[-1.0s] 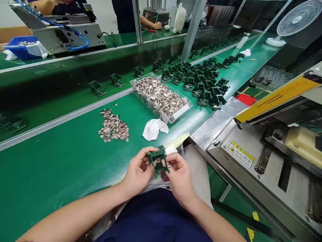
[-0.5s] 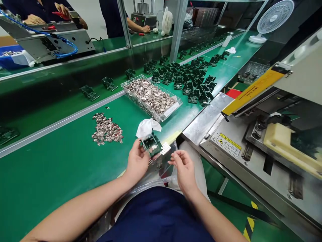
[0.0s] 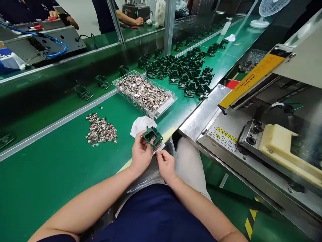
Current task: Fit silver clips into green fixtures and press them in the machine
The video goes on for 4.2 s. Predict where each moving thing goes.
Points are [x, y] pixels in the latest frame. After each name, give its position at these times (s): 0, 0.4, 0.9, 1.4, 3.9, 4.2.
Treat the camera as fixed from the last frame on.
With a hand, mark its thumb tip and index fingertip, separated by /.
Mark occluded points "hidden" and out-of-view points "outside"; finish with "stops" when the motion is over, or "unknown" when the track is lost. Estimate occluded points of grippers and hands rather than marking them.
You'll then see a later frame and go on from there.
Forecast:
green plastic fixture: [152, 138] [153, 136] [153, 138] [158, 140] hidden hidden
green plastic fixture: [307, 151] [307, 151] [307, 151] [307, 151] [62, 89] [70, 96]
left hand: [155, 139]/[149, 134] [154, 139]/[150, 132] [155, 142]/[153, 133] [158, 146]/[156, 135] [70, 92]/[57, 85] [72, 96]/[58, 93]
right hand: [157, 151]/[157, 160] [161, 162]/[162, 168] [159, 141]/[157, 142] [159, 140]/[163, 145] unknown

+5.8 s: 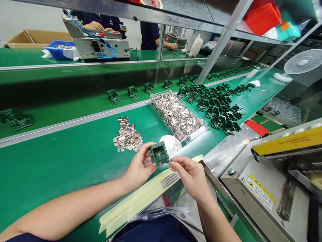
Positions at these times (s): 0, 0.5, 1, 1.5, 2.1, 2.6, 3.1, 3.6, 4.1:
green plastic fixture: [158, 154] [169, 168] [167, 168] [176, 178] [184, 167] [182, 167] [180, 164] [181, 166] [184, 170]
left hand: [161, 163]/[156, 146] [167, 173]/[167, 158] [165, 170]/[164, 159] [172, 177]/[170, 165] [189, 171]/[180, 161] [183, 171]/[175, 159] [182, 168]/[175, 158] [179, 171]/[176, 159] [179, 176]/[180, 163]
right hand: [172, 162]/[170, 163] [172, 167]/[171, 173] [170, 168]/[172, 170] [178, 178]/[180, 181] [199, 184]/[194, 183] [180, 181]/[176, 190] [175, 185]/[171, 196] [189, 177]/[185, 177] [185, 171]/[187, 179]

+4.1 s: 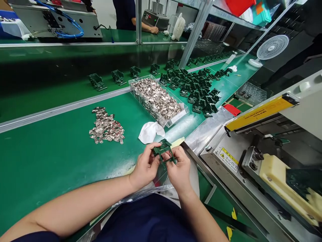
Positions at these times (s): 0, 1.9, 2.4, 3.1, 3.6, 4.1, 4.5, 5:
green plastic fixture: [304, 185] [209, 165] [185, 143] [96, 82] stops
green plastic fixture: [165, 151] [318, 186] stops
green plastic fixture: outside outside outside outside outside outside [119, 133] [153, 153]
left hand: [161, 157]/[162, 146] [211, 178]/[218, 163] [180, 155]/[190, 134] [58, 107]/[45, 101] [19, 116]/outside [21, 107]/outside [127, 142]/[118, 129] [157, 161]/[152, 142]

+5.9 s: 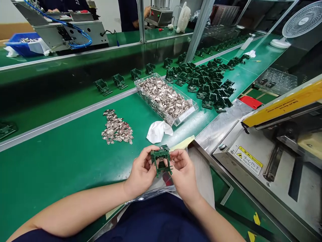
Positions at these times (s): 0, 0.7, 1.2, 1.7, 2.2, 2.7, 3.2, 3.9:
green plastic fixture: [161, 160] [171, 147] [172, 150] [173, 146] [175, 150] [179, 156] [233, 182] outside
left hand: [159, 161]/[159, 150] [176, 152]/[167, 142] [174, 153]/[167, 144] [174, 149]/[169, 139] [172, 153]/[171, 143] [178, 158]/[175, 145] [229, 182]/[230, 167] outside
right hand: [164, 162]/[170, 156] [191, 165]/[189, 162] [171, 163]/[169, 172] [172, 170]/[173, 177] [178, 153]/[175, 156] [188, 157]/[191, 154] [232, 180]/[240, 172] outside

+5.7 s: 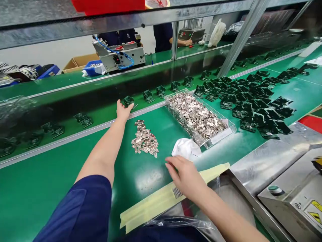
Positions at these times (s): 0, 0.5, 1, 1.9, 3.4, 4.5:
green plastic fixture: [83, 120] [83, 120] [77, 121] [198, 203] [207, 177] [204, 178]
left hand: [133, 106]/[121, 101] [88, 132]/[66, 125] [94, 123]/[82, 120] [195, 211]/[196, 186] [210, 181]/[200, 165] [205, 182]/[198, 167]
right hand: [168, 163]/[163, 162] [148, 200]/[144, 195] [149, 224]/[148, 226] [202, 206]/[201, 210] [200, 192]/[199, 197] [213, 202]/[210, 204]

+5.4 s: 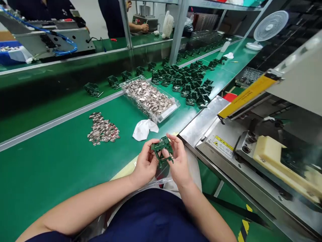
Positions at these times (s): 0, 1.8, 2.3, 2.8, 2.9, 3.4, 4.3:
green plastic fixture: [298, 161] [209, 157] [150, 117] [74, 90] [79, 91] stops
green plastic fixture: [163, 151] [321, 166] hidden hidden hidden hidden hidden
green plastic fixture: hidden hidden outside outside outside [33, 133] [136, 138]
small silver clip: hidden hidden hidden hidden hidden [120, 137] [151, 148]
left hand: [160, 152]/[157, 141] [200, 162]/[213, 150] [145, 129]/[147, 112] [81, 95]/[63, 89] [79, 96]/[60, 90] unknown

